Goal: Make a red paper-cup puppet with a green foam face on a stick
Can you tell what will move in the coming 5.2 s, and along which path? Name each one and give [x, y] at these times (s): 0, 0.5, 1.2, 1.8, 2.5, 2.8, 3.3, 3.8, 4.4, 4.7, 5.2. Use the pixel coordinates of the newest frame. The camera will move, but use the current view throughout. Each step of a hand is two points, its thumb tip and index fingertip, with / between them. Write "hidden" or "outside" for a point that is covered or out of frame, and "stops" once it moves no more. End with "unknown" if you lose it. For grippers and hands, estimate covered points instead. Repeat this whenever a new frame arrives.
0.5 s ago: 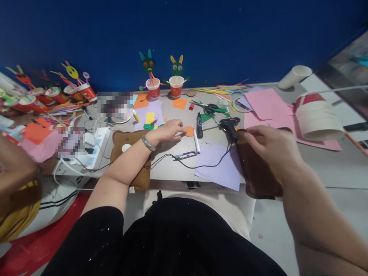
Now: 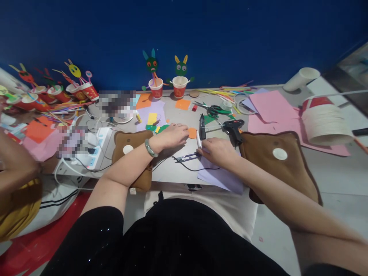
orange foam circle: hidden [173, 130] hidden hidden [180, 129] stops
white marker pen: [199, 140] [203, 131] [215, 126] stops
small black tool: [202, 127] [203, 121] [207, 112] stops
left hand: [183, 141]/[185, 139] [188, 149]/[185, 144] [187, 144]/[179, 136] [193, 148]/[185, 136] [196, 151]/[192, 134] [195, 152]/[192, 135] [173, 126]/[177, 126] [175, 128]/[180, 129] [177, 129]/[179, 131] [181, 131]/[184, 130] [155, 119]/[154, 114]
right hand: [199, 148]/[203, 149] [203, 135]/[208, 138] [214, 131]/[220, 131] [224, 138]/[223, 140] [193, 147]/[191, 137] [197, 150]/[194, 141] [224, 123]/[212, 102] [181, 163]/[173, 145] [215, 163]/[211, 154] [202, 210]/[189, 192] [200, 200]/[191, 184]

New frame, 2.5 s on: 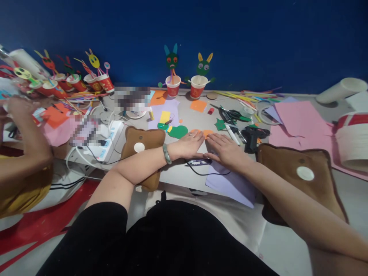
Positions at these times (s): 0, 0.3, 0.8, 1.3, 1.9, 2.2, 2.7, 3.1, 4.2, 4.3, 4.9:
yellow foam piece: [165, 117] [165, 117] [165, 117] [165, 117] [165, 117] [165, 117] hidden hidden [175, 109] [183, 120] [188, 127]
left hand: [207, 156]/[204, 137] [207, 157]/[204, 139] [186, 127]/[189, 128] [188, 129]/[192, 130] [190, 131]/[191, 132] [193, 133]/[197, 133] [167, 117]/[167, 112] [167, 122]/[167, 113] [176, 115]/[177, 113] [184, 126]/[186, 123] [182, 148]/[196, 139]
right hand: [204, 151]/[203, 141] [208, 155]/[206, 145] [249, 133]/[237, 107] [193, 168]/[186, 148] [233, 174]/[228, 163] [211, 222]/[197, 198] [208, 209]/[199, 190] [208, 210]/[199, 191] [204, 199]/[196, 186] [205, 185]/[198, 170] [200, 157]/[201, 140]

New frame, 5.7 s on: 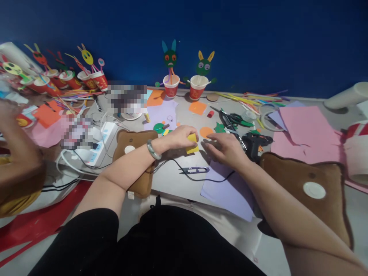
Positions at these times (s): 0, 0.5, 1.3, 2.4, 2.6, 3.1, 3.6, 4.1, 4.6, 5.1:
orange foam circle: [206, 132] [206, 132] [205, 132] [163, 125] stops
yellow foam piece: [192, 143] [191, 151] [195, 169] [198, 147] [195, 144] [198, 146] [198, 146] [197, 146] [191, 150] [178, 149]
left hand: [192, 144]/[196, 143] [194, 149]/[192, 150] [200, 170]/[201, 172] [204, 145]/[204, 145] [203, 139]/[200, 140] [185, 137]/[179, 143] [177, 145]/[172, 151] [190, 140]/[194, 136] [184, 141]/[186, 144] [177, 136]/[178, 140]
right hand: [203, 143]/[201, 139] [205, 145]/[203, 144] [208, 136]/[206, 134] [200, 128]/[206, 141] [195, 140]/[203, 146] [201, 148]/[205, 151] [202, 148]/[205, 150] [201, 146]/[202, 147] [196, 152]/[199, 152] [197, 154]/[198, 155]

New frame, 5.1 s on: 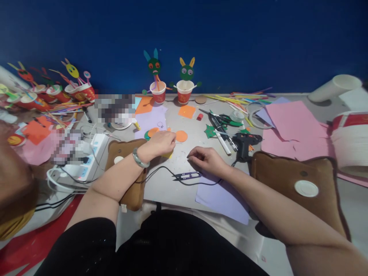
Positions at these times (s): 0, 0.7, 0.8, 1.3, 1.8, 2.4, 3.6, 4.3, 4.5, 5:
yellow foam piece: [170, 155] hidden hidden hidden hidden [169, 148] [174, 143] [181, 149] [182, 156] [167, 143]
left hand: [169, 141]/[170, 146] [166, 142]/[169, 144] [167, 142]/[169, 143] [166, 142]/[169, 143] [166, 141]/[169, 144] [165, 138]/[169, 139] [169, 135]/[175, 131] [177, 139]/[179, 136] [179, 145]/[181, 142] [167, 134]/[171, 137]
right hand: [189, 158]/[190, 160] [188, 159]/[190, 160] [188, 159]/[190, 160] [188, 159]/[190, 161] [188, 160]/[189, 160] [189, 160]/[189, 161] [188, 159]/[188, 161] [188, 159]/[188, 161] [188, 159]/[188, 161] [261, 119]/[269, 118]

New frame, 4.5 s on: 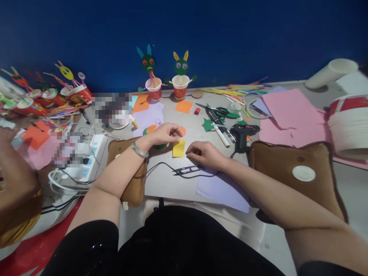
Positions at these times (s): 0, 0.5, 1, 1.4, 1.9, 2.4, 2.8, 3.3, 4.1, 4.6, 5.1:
yellow foam piece: [179, 149] [165, 138] [149, 141] stops
pink paper sheet with notched corner: [287, 108] [287, 108] [283, 104] [287, 106] [285, 106] [285, 108] [313, 72] [192, 128] [185, 127] [184, 125] [185, 124]
lavender paper sheet: [260, 105] [260, 105] [260, 105] [260, 105] [260, 105] [260, 105] [269, 110] [284, 110] [284, 110] [284, 110] [295, 100]
large pink paper sheet: [313, 133] [313, 133] [313, 133] [313, 133] [313, 133] [313, 133] [313, 133] [313, 133] [310, 128] [309, 125] [319, 128]
left hand: [178, 140]/[180, 137] [165, 131]/[169, 133] [180, 144]/[179, 138] [169, 128]/[174, 125] [162, 120]/[168, 119] [177, 141]/[175, 139] [182, 142]/[183, 133] [186, 130]/[182, 133] [181, 127]/[183, 119] [180, 127]/[182, 115] [179, 127]/[181, 118]
right hand: [187, 154]/[188, 156] [257, 109]/[266, 107] [269, 117]/[284, 114] [269, 106]/[285, 107] [268, 103]/[284, 105] [292, 109]/[289, 111] [283, 102]/[283, 99] [189, 150]/[189, 145] unknown

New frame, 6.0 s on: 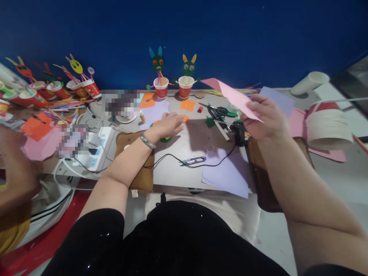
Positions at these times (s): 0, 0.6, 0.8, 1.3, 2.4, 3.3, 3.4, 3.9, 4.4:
orange foam circle: [185, 118] [174, 112] stops
pink paper sheet with notched corner: [233, 97] [189, 142] [191, 136] [196, 132] stops
left hand: [182, 128]/[184, 128] [172, 122]/[175, 120] [179, 117]/[181, 116] [197, 151]/[188, 150] [192, 149]/[189, 147] [187, 137]/[194, 134] [188, 136]/[193, 135] [189, 134]/[191, 136] [184, 132]/[191, 134]
right hand: [236, 107]/[246, 100] [203, 143]/[197, 137] [206, 137]/[200, 133] [241, 112]/[237, 112] [201, 109]/[198, 110] [224, 132]/[222, 132] [229, 134]/[231, 135] [235, 132]/[232, 131] [231, 129]/[233, 127]

